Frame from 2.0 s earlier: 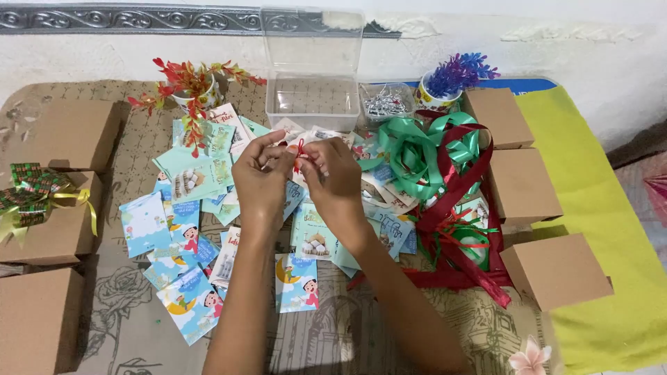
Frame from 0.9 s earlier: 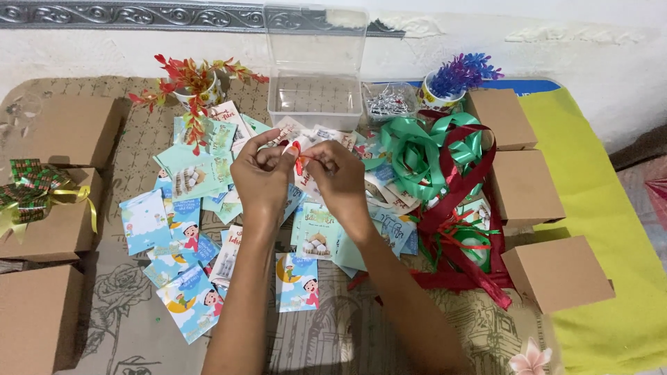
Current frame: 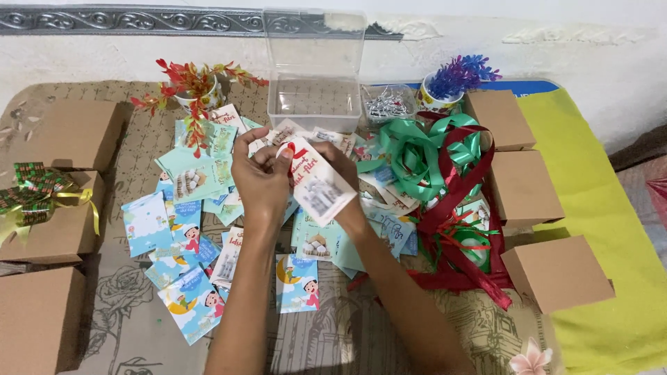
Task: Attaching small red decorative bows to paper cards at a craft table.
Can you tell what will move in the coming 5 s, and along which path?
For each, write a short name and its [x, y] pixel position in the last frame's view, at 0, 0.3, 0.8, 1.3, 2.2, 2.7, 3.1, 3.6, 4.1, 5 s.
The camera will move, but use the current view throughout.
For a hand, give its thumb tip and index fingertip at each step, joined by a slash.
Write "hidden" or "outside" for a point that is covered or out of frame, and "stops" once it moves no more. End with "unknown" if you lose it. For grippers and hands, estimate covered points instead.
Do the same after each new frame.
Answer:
small red ribbon bow: [294, 152] [295, 155] [302, 154] [293, 154] [309, 160] [307, 151] [311, 154] stops
left hand: [289, 151]/[270, 132] [290, 154]/[270, 140] [296, 150]/[269, 126] [285, 152]/[261, 134] [302, 155]/[280, 141] [289, 161]/[291, 144] [295, 162]/[298, 148] [290, 152]/[298, 151] [302, 157]/[307, 154] [309, 157]/[313, 154]
right hand: [306, 165]/[309, 151] [306, 166]/[303, 163] [319, 162]/[302, 162] [301, 174]/[299, 175] [314, 159]/[315, 145] [330, 146]/[317, 140] [326, 151]/[321, 150] [331, 149]/[324, 148] [329, 151]/[322, 150] [322, 153]/[318, 151]

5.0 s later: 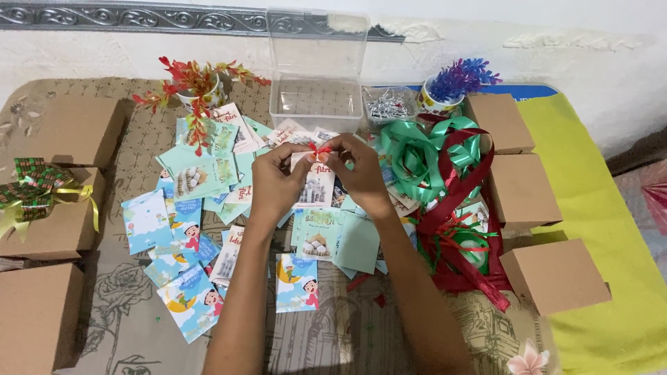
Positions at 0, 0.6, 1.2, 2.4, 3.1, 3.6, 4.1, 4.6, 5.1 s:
right hand: [325, 152]/[320, 149] [327, 148]/[320, 150] [324, 148]/[318, 151] [327, 152]/[324, 156] [332, 146]/[326, 150] [329, 142]/[336, 126] [325, 145]/[324, 129] [322, 147]/[323, 144] [324, 148]/[329, 145]

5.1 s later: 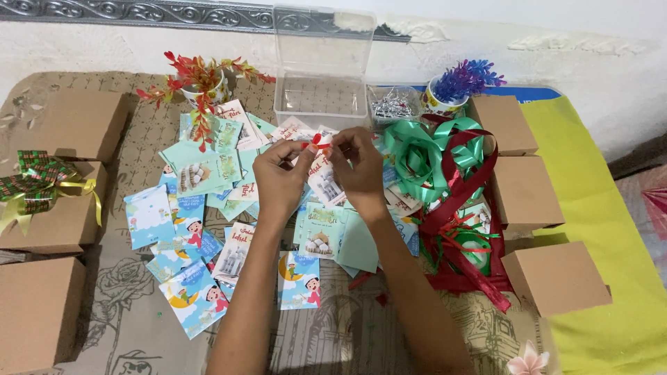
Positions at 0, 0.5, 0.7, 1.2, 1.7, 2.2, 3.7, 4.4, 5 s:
white greeting card with mosque picture: [326, 175] [325, 173] [325, 174] [321, 164] [316, 159] [314, 162] [299, 74] stops
small red ribbon bow: [317, 143] [311, 142] [316, 145] [314, 135] [323, 133] [319, 139] [301, 51] stops
left hand: [315, 143]/[315, 145] [309, 142]/[310, 144] [315, 147]/[308, 142] [309, 159]/[303, 151] [308, 157]/[301, 142] [306, 157]/[307, 148] [289, 162]/[296, 152] [289, 166]/[294, 157] [248, 159]/[249, 149]
right hand: [329, 146]/[333, 144] [327, 150]/[330, 139] [327, 157]/[327, 159] [334, 145]/[332, 148] [335, 154]/[331, 157] [335, 154]/[332, 156] [310, 83]/[312, 85] [335, 84]/[337, 89] [387, 110]/[391, 110]

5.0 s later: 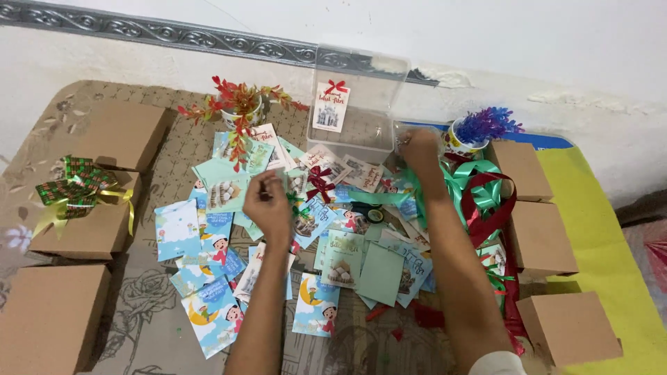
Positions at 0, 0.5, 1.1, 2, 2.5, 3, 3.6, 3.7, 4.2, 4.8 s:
light blue greeting card with mosque picture: [313, 221] [313, 221] [313, 221] [313, 221] [320, 231] [323, 197] [343, 202] [347, 202] [341, 204] [350, 212]
left hand: [275, 183]/[277, 173] [258, 186]/[258, 173] [316, 214]/[315, 200] [319, 218]/[318, 193] [314, 204]/[320, 185] [302, 177]/[307, 158] [333, 179]/[329, 162] [338, 180]/[332, 162] [340, 186]/[334, 158] [347, 197]/[339, 161]
right hand: [404, 143]/[407, 144] [413, 134]/[409, 138] [433, 118]/[428, 110] [349, 196]/[341, 199] [339, 209]/[338, 209] [335, 187]/[332, 186] [346, 180]/[343, 177] [349, 177]/[344, 175] [347, 179]/[339, 183] [353, 179]/[348, 181]

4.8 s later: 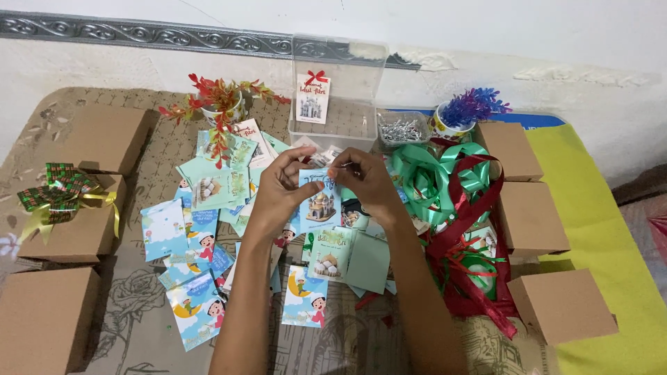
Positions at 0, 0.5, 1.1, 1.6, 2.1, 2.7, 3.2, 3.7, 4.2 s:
left hand: [324, 187]/[315, 151] [320, 185]/[321, 170] [319, 180]/[318, 176] [322, 175]/[324, 172] [323, 184]/[322, 164] [312, 179]/[317, 164] [317, 179]/[315, 166] [311, 176]/[313, 169] [312, 178]/[315, 173]

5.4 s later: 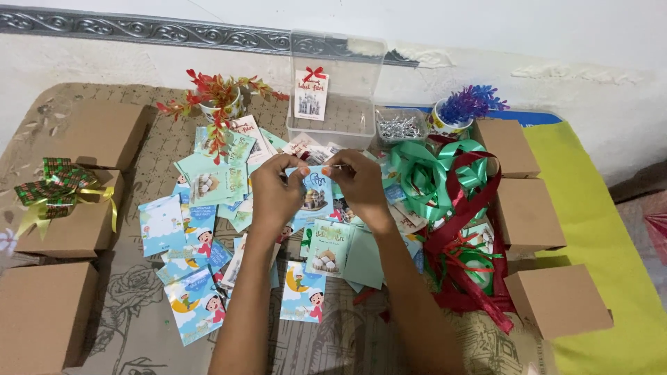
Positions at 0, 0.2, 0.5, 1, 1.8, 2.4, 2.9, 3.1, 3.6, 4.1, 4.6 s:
light blue greeting card with mosque picture: [313, 194] [315, 196] [327, 198] [339, 208] stops
small green ribbon bow: hidden hidden hidden [280, 183] [296, 191] [298, 170] [306, 163] [306, 159] [310, 158] [310, 156] [319, 167]
left hand: [303, 168]/[307, 168] [302, 169]/[306, 170] [303, 189]/[296, 180] [301, 247]/[295, 228] [294, 203]/[293, 202] [296, 187]/[295, 179] [306, 177]/[303, 167] [304, 173]/[301, 163] [307, 168]/[306, 159] [303, 161]/[301, 153] [311, 168]/[313, 166]
right hand: [329, 165]/[325, 168] [326, 164]/[323, 168] [339, 168]/[339, 170] [353, 173]/[354, 163] [330, 180]/[317, 168] [311, 175]/[308, 172] [313, 171]/[309, 170] [315, 172]/[310, 169] [316, 169]/[313, 169] [316, 169]/[313, 167] [320, 174]/[321, 165]

